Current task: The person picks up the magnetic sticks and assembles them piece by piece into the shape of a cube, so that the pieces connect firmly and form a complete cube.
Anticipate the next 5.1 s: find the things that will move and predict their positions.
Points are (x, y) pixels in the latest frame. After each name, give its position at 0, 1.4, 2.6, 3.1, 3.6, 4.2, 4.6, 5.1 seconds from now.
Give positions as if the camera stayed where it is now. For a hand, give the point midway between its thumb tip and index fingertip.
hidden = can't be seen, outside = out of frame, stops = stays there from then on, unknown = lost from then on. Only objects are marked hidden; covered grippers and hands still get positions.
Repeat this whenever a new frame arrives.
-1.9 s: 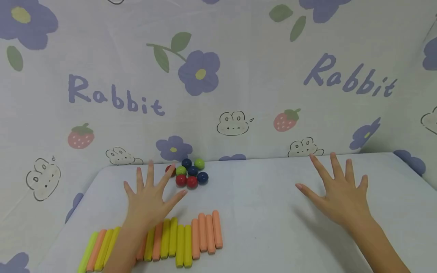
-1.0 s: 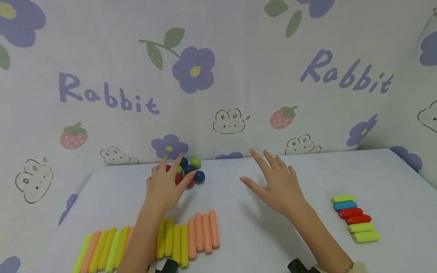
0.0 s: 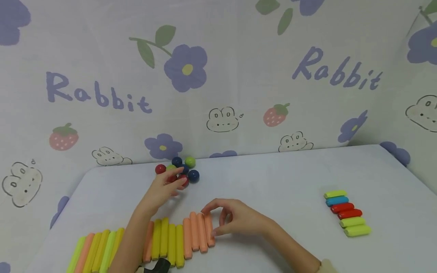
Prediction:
long peach magnetic stick: (210, 230) (225, 205) (230, 191) (236, 186) (242, 177) (243, 174) (243, 172) (241, 167)
red magnetic ball: (184, 182) (194, 190) (216, 171) (224, 164) (238, 153) (257, 155) (264, 161) (263, 159)
dark blue magnetic ball: (193, 176) (193, 176) (193, 176) (193, 176) (196, 180) (216, 184) (223, 182) (218, 173)
left hand: (192, 171) (204, 184) (224, 166) (205, 162) (205, 173) (223, 179) (230, 177) (226, 169)
right hand: (212, 215) (229, 200) (232, 187) (235, 182) (242, 174) (243, 171) (244, 169) (256, 157)

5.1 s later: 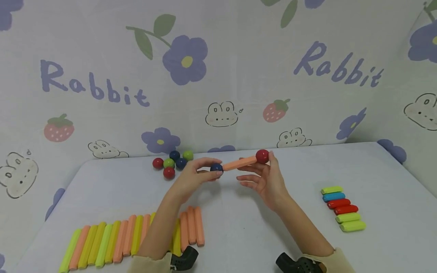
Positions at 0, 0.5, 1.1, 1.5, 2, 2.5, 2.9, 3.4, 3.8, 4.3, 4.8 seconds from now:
long peach magnetic stick: (240, 163) (238, 161) (238, 173) (238, 175) (238, 176) (238, 176) (238, 176) (238, 176) (238, 176) (241, 173) (246, 182)
long peach magnetic stick: (199, 226) (199, 226) (199, 226) (199, 226) (199, 226) (199, 226) (200, 226) (214, 205) (218, 199) (215, 184) (220, 172)
red magnetic ball: (262, 156) (260, 158) (259, 172) (259, 174) (259, 174) (259, 173) (259, 173) (259, 174) (259, 173) (261, 176) (258, 199)
dark blue magnetic ball: (216, 169) (214, 163) (216, 175) (217, 177) (217, 178) (217, 178) (217, 178) (217, 178) (217, 178) (220, 167) (236, 165)
left hand: (225, 165) (222, 160) (222, 170) (221, 171) (210, 184) (211, 212) (212, 215) (223, 198) (227, 194) (219, 184) (217, 170)
right hand: (255, 153) (261, 152) (256, 167) (256, 169) (257, 169) (256, 169) (257, 169) (257, 169) (257, 169) (257, 171) (254, 177)

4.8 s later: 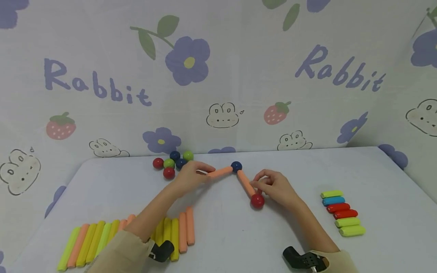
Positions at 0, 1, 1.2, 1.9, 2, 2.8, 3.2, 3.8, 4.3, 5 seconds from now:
long peach magnetic stick: (246, 184) (261, 192) (258, 193) stops
long peach magnetic stick: (220, 173) (236, 176) stops
red magnetic ball: (257, 201) (267, 212) (261, 214) (258, 216) stops
dark blue magnetic ball: (236, 167) (255, 172) stops
red magnetic ball: (169, 173) (169, 173) (169, 173) (169, 173) (169, 173) (168, 172) (178, 176) (209, 177) (214, 177) (214, 178)
left hand: (217, 171) (233, 171) (233, 170) (220, 162) (210, 159) (183, 164) (189, 170) (215, 171) (220, 171) (209, 168)
right hand: (254, 178) (257, 168) (256, 168) (256, 169) (256, 170) (257, 169) (257, 169) (257, 167) (257, 168) (256, 170)

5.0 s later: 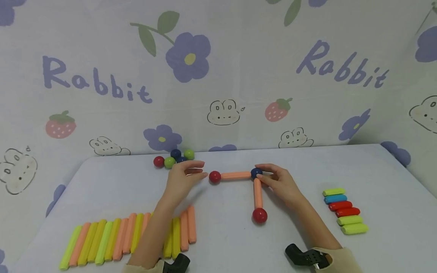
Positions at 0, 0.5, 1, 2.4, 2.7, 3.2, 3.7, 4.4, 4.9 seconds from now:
long peach magnetic stick: (258, 193) (258, 193) (258, 193) (258, 193) (253, 197) (248, 211) (249, 216) stops
long peach magnetic stick: (236, 175) (236, 175) (236, 175) (236, 175) (239, 174) (253, 184) (265, 194) stops
long peach magnetic stick: (192, 224) (192, 224) (192, 223) (212, 193) (211, 185) (225, 175) (240, 175) stops
red magnetic ball: (259, 215) (259, 215) (259, 215) (259, 215) (246, 218) (226, 220) (224, 216) stops
dark blue magnetic ball: (257, 174) (257, 174) (256, 174) (256, 173) (260, 178) (269, 201) (274, 215) stops
red magnetic ball: (215, 177) (215, 177) (215, 177) (215, 177) (219, 168) (241, 168) (258, 173) stops
left hand: (210, 166) (206, 191) (203, 212) (218, 179) (218, 174) (232, 169) (245, 170) (209, 158) (195, 157)

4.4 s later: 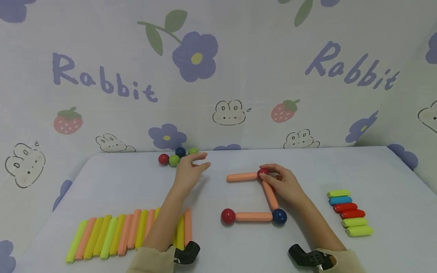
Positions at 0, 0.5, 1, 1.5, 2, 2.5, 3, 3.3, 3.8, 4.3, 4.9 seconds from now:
long peach magnetic stick: (188, 227) (188, 227) (188, 227) (188, 227) (188, 227) (188, 227) (186, 230) (192, 224) (210, 200) (222, 195) (225, 198)
dark blue magnetic ball: (187, 161) (187, 161) (209, 176) (220, 180) stops
left hand: (213, 158) (199, 157) (216, 171) (226, 174) (210, 180) (199, 202) (201, 219) (205, 212) (218, 186) (229, 183) (228, 186)

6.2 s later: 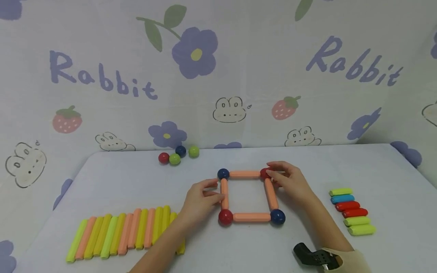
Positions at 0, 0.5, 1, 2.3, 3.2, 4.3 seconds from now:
long yellow magnetic stick: (181, 246) (181, 246) (180, 236) (208, 212) (240, 184) (242, 195)
short lime magnetic stick: (341, 192) (341, 192) (341, 192) (332, 177) (293, 172) (262, 178)
left hand: (225, 183) (197, 196) (200, 205) (221, 199) (242, 179) (250, 187)
right hand: (267, 165) (303, 161) (330, 166) (322, 172) (285, 168) (262, 173)

